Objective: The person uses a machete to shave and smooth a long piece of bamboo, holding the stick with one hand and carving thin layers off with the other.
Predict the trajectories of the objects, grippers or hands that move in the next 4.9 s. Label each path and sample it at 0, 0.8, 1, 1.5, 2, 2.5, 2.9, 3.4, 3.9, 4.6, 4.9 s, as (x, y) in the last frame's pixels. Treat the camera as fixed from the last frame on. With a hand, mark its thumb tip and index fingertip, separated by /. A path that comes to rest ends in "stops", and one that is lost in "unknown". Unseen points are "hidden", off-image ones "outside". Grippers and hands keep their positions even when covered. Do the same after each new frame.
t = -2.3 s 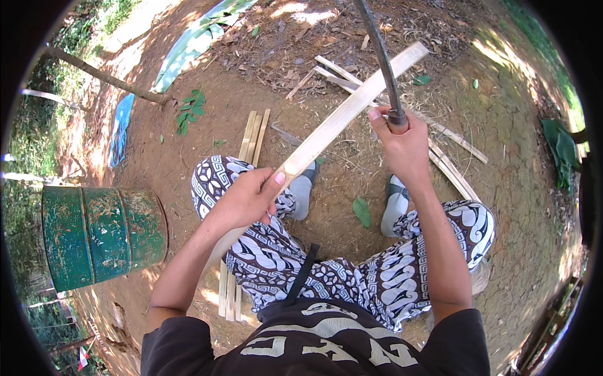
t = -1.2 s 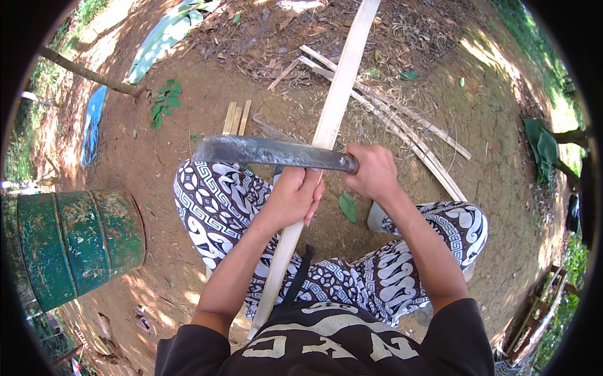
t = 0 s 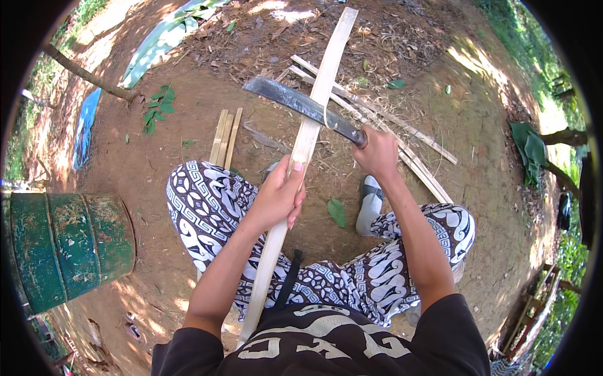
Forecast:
long flat bamboo strip: (302, 154) (292, 218) (268, 212) (297, 161) (312, 162) (311, 173) (304, 166) (299, 157) (303, 163) (302, 165) (303, 154)
machete: (311, 109) (418, 103) (426, 126) (281, 148) (280, 161) (292, 160) (418, 111) (274, 154) (267, 175) (402, 84) (373, 111)
left hand: (301, 163)/(308, 177) (283, 234)/(288, 243) (267, 232)/(272, 246) (299, 165)/(306, 178) (314, 169)/(311, 182) (312, 171)/(309, 181) (304, 174)/(310, 187) (299, 165)/(306, 177) (305, 177)/(302, 196) (298, 172)/(307, 183) (299, 158)/(311, 168)
right hand: (358, 142)/(366, 141) (417, 138)/(419, 139) (416, 143)/(414, 147) (351, 166)/(356, 165) (337, 175)/(344, 168) (338, 165)/(345, 158) (405, 135)/(403, 142) (332, 177)/(338, 178) (327, 183)/(333, 175) (397, 118)/(399, 123) (367, 122)/(369, 127)

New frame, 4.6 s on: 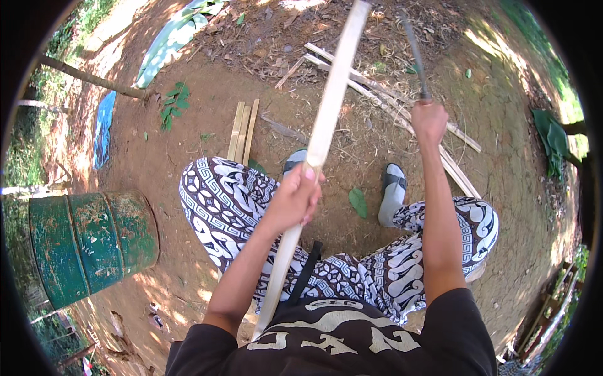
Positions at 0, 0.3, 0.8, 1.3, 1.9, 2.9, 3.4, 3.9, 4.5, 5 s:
long flat bamboo strip: (316, 156) (316, 145) (311, 145) (324, 158) (329, 162) (316, 161) (319, 158) (317, 167) (319, 159) (321, 164)
machete: (419, 68) (389, 97) (291, 150) (293, 167) (377, 77) (426, 90) (287, 172) (359, 86) (285, 163) (289, 163)
left hand: (311, 163)/(322, 175) (312, 149)/(326, 160) (307, 149)/(321, 169) (316, 161)/(323, 185) (337, 169)/(340, 171) (322, 170)/(312, 159) (334, 178)/(319, 164) (328, 177)/(317, 163) (330, 177)/(332, 174) (325, 174)/(324, 172)
right hand: (417, 104)/(419, 109) (384, 108)/(387, 115) (362, 159)/(365, 153) (360, 166)/(366, 156) (395, 126)/(400, 133) (420, 115)/(421, 123) (351, 172)/(355, 167) (386, 129)/(389, 131) (350, 172)/(355, 169) (352, 171)/(356, 166)

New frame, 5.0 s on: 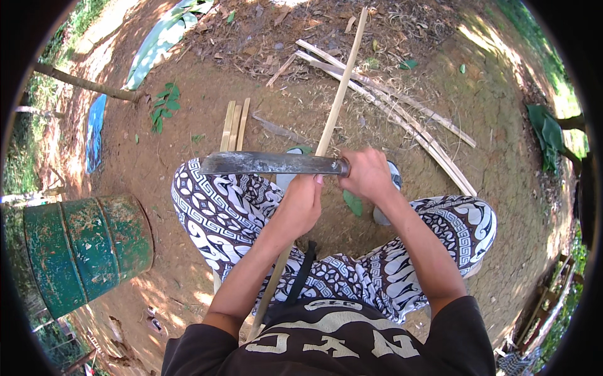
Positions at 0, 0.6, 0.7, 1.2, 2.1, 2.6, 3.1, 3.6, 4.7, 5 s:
long flat bamboo strip: (316, 164) (319, 168) (318, 175) (314, 163) (313, 160) (316, 173) (311, 170) (309, 167) (311, 176) (302, 167)
machete: (283, 164) (371, 95) (329, 106) (276, 179) (283, 169) (397, 77) (296, 160) (319, 150) (400, 75) (348, 91)
left hand: (320, 174)/(318, 172) (315, 166)/(326, 179) (308, 159)/(327, 179) (304, 161)/(320, 191) (305, 165)/(316, 188) (307, 172)/(316, 190) (303, 166)/(311, 188) (303, 157)/(311, 177) (304, 165)/(310, 193) (313, 167)/(317, 168)
right hand: (347, 170)/(350, 165) (381, 130)/(385, 136) (370, 144)/(377, 148) (345, 180)/(350, 174) (350, 178)/(356, 171) (405, 115)/(406, 124) (358, 170)/(364, 167) (361, 153)/(369, 146) (399, 117)/(401, 128) (367, 139)/(374, 147)

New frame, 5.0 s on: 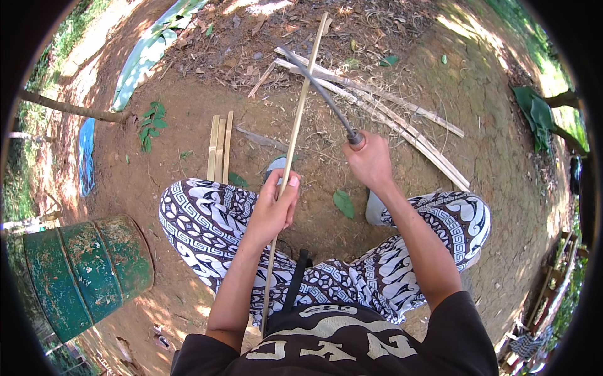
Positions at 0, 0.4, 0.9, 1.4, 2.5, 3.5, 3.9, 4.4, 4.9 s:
long flat bamboo strip: (285, 179) (285, 185) (293, 175) (289, 173) (292, 181) (287, 197) (273, 208) (267, 202) (277, 193)
machete: (325, 97) (264, 174) (262, 195) (305, 117) (261, 184) (343, 93) (404, 88) (255, 173) (257, 179)
left hand: (294, 178)/(300, 178) (279, 173)/(293, 180) (290, 178)/(299, 188) (289, 175)/(295, 187) (286, 181)/(306, 193) (279, 184)/(298, 200) (262, 204)/(284, 218) (255, 184)/(280, 187) (287, 201)/(291, 195)
right hand: (348, 143)/(356, 150) (332, 178)/(337, 171) (330, 186)/(332, 177) (366, 138)/(370, 133) (333, 187)/(336, 180) (386, 124)/(392, 122) (399, 117)/(399, 123) (319, 188)/(323, 186) (325, 189)/(328, 186)

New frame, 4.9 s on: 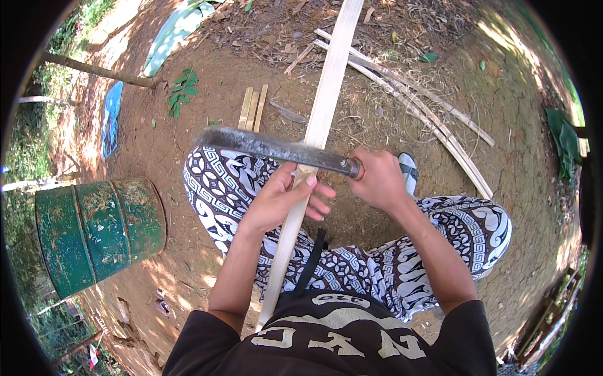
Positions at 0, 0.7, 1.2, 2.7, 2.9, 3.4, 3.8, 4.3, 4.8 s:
long flat bamboo strip: (307, 167) (313, 160) (313, 158) (313, 160) (309, 164) (312, 162) (320, 163) (303, 175) (304, 186)
machete: (287, 151) (279, 171) (297, 162) (277, 174) (288, 167) (289, 160) (305, 156) (323, 121) (334, 108)
left hand: (316, 177)/(321, 172) (320, 179)/(321, 185) (323, 171)/(324, 164) (321, 178)/(323, 169) (316, 175)/(318, 171) (317, 174)/(324, 175) (324, 174)/(330, 177) (307, 193)/(314, 194) (309, 202)/(315, 204)
right hand: (355, 172)/(359, 168) (345, 176)/(350, 167) (354, 153)/(362, 144) (344, 175)/(348, 167) (349, 159)/(357, 150) (351, 148)/(359, 141) (360, 138)/(368, 135) (378, 141)/(382, 136) (390, 137)/(392, 136)

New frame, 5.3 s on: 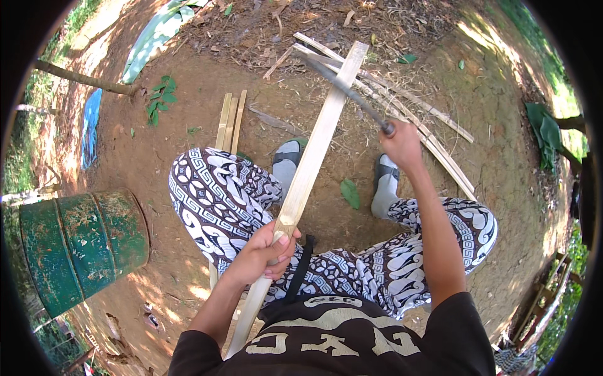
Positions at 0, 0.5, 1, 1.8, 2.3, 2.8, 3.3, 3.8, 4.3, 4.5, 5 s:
long flat bamboo strip: (292, 209) (300, 183) (307, 175) (291, 169) (300, 190) (299, 204) (294, 196) (303, 168) (305, 185) (306, 180) (312, 180)
machete: (351, 93) (267, 170) (278, 161) (254, 176) (327, 93) (364, 79) (373, 106) (271, 150) (356, 77) (325, 101) (360, 85)
left hand: (289, 236)/(297, 235) (302, 191)/(310, 196) (311, 183)/(310, 191) (281, 180)/(298, 200) (288, 195)/(300, 219) (284, 213)/(292, 237) (280, 200)/(303, 221) (290, 165)/(302, 194) (296, 187)/(299, 213) (300, 180)/(304, 206) (304, 184)/(305, 202)
right hand: (386, 131)/(388, 135) (335, 183)/(337, 175) (341, 165)/(348, 160) (326, 179)/(332, 175) (370, 128)/(375, 128) (394, 123)/(399, 124) (381, 135)/(382, 143) (339, 168)/(343, 162) (384, 125)/(388, 127) (365, 142)/(370, 142) (395, 130)/(400, 129)

